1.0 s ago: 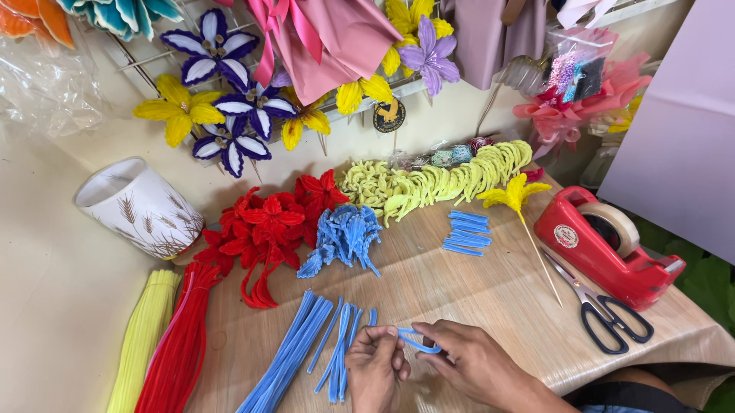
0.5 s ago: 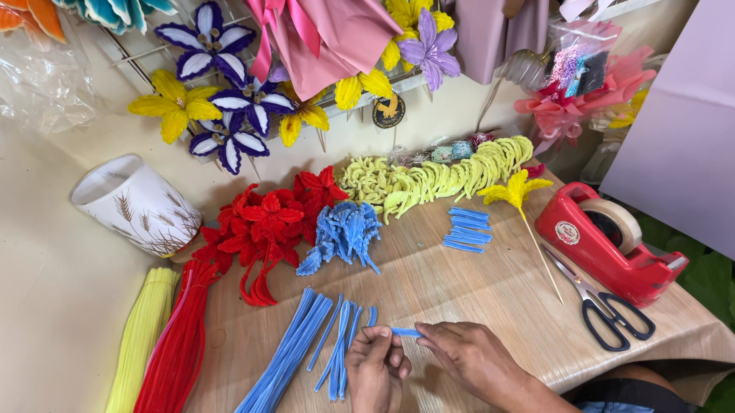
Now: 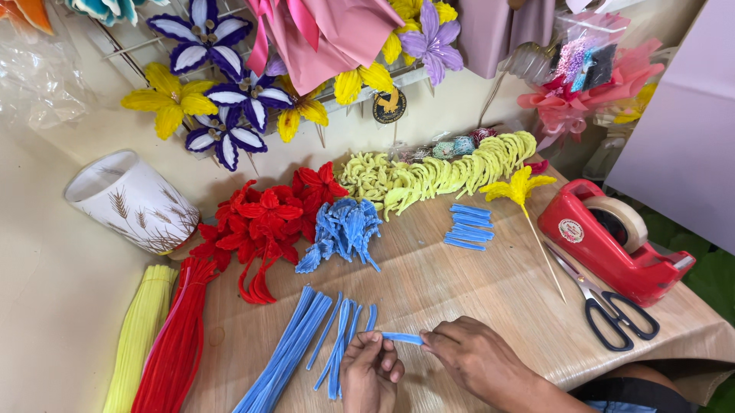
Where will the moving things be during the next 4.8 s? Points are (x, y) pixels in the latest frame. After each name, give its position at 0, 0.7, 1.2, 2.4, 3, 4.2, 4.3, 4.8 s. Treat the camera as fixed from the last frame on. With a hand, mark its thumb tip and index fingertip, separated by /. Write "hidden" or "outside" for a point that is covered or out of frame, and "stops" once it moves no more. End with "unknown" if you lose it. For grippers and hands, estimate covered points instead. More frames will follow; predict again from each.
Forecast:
blue pipe cleaner: (402, 338) (473, 222) hidden hidden hidden hidden hidden hidden
blue pipe cleaner: hidden hidden (400, 318) (431, 328) (437, 340) (420, 337) (420, 339) (428, 351)
left hand: (379, 337)/(377, 339) (347, 351)/(338, 348) (383, 341)/(388, 338) (412, 347)/(418, 343) (428, 357)/(434, 364) (415, 341)/(424, 331) (418, 342)/(425, 326) (419, 338)/(430, 330)
right hand: (427, 346)/(423, 335) (490, 230)/(487, 219) (406, 320)/(395, 309) (444, 328)/(434, 310) (445, 326)/(437, 319) (430, 343)/(419, 342) (428, 345)/(421, 346) (424, 346)/(427, 352)

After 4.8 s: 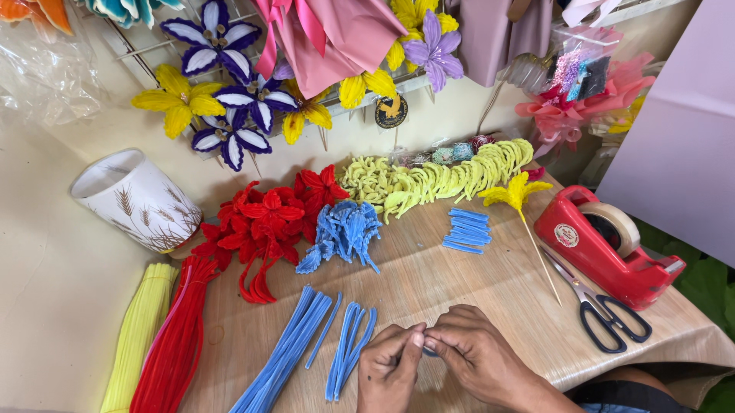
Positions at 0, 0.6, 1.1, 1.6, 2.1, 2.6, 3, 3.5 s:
blue pipe cleaner: (427, 348) (409, 334) (406, 331) (434, 281) (471, 228) hidden hidden hidden
blue pipe cleaner: (325, 332) (325, 332) (325, 332) (325, 332) (328, 321) (412, 326) (408, 329) (430, 329)
left hand: (418, 335)/(428, 328) (389, 324)/(400, 312) (379, 324)/(391, 314) (346, 326)/(351, 325) (315, 341)/(315, 349) (395, 357)/(396, 367) (401, 362)/(402, 370) (402, 347)/(405, 343)
right hand: (423, 343)/(426, 349) (419, 348)/(416, 328) (424, 344)/(419, 331) (462, 297)/(454, 292) (483, 234)/(484, 221) (416, 307)/(406, 311) (454, 270)/(453, 282) (440, 302)/(433, 306)

